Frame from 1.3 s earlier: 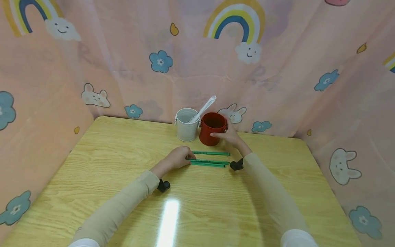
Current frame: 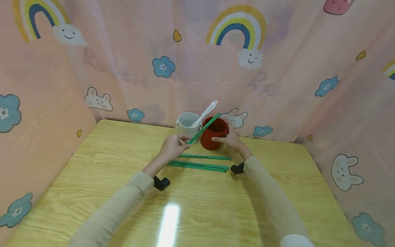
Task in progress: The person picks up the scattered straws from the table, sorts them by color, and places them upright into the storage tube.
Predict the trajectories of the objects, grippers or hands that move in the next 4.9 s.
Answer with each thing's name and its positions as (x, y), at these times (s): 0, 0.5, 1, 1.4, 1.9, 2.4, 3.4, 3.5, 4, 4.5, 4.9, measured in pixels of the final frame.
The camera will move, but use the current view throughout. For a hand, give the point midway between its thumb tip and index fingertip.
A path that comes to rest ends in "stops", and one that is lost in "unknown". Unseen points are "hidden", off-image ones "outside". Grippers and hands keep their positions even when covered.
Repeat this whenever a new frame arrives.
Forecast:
green straw: (197, 136) (201, 128) (206, 110) (206, 98) (208, 107) (220, 130) (223, 130) stops
left hand: (197, 143) (205, 132) (210, 118) (211, 109) (214, 111) (218, 118) (216, 144) (214, 146) (209, 151) (207, 157) (206, 158)

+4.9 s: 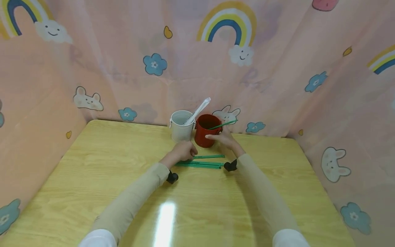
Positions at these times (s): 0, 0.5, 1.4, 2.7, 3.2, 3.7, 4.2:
green straw: (197, 157) (194, 156) (189, 143) (207, 103) (213, 112) (217, 120) (218, 127)
left hand: (200, 156) (197, 156) (193, 144) (211, 109) (218, 112) (220, 120) (217, 123)

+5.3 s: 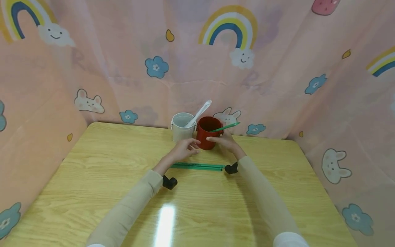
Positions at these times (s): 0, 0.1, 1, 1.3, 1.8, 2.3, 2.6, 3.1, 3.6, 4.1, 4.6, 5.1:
green straw: (196, 165) (196, 165) (193, 163) (190, 162) (190, 162) (189, 158) (189, 154) (192, 139) (196, 125) (203, 111) (210, 103) (218, 125)
left hand: (205, 147) (205, 149) (199, 159) (197, 159) (197, 160) (194, 158) (195, 154) (199, 139) (203, 122) (208, 112) (214, 106) (219, 114)

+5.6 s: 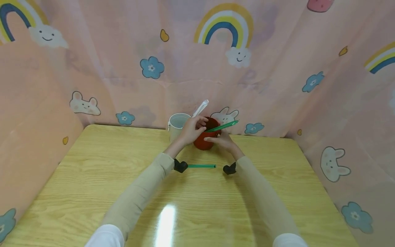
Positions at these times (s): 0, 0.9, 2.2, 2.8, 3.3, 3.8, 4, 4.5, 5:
green straw: (187, 166) (187, 166) (185, 166) (185, 167) (185, 168) (183, 156) (184, 146) (193, 126) (204, 113)
left hand: (212, 124) (201, 147) (192, 166) (192, 166) (191, 166) (189, 155) (191, 146) (199, 126) (209, 114)

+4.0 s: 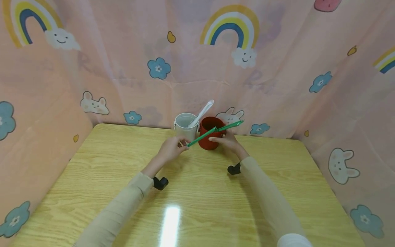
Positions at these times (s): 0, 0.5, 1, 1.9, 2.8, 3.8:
green straw: (189, 145) (198, 125) (209, 113) (216, 112) (232, 136) (230, 121)
left hand: (196, 145) (204, 125) (214, 114) (222, 112) (230, 129) (224, 129)

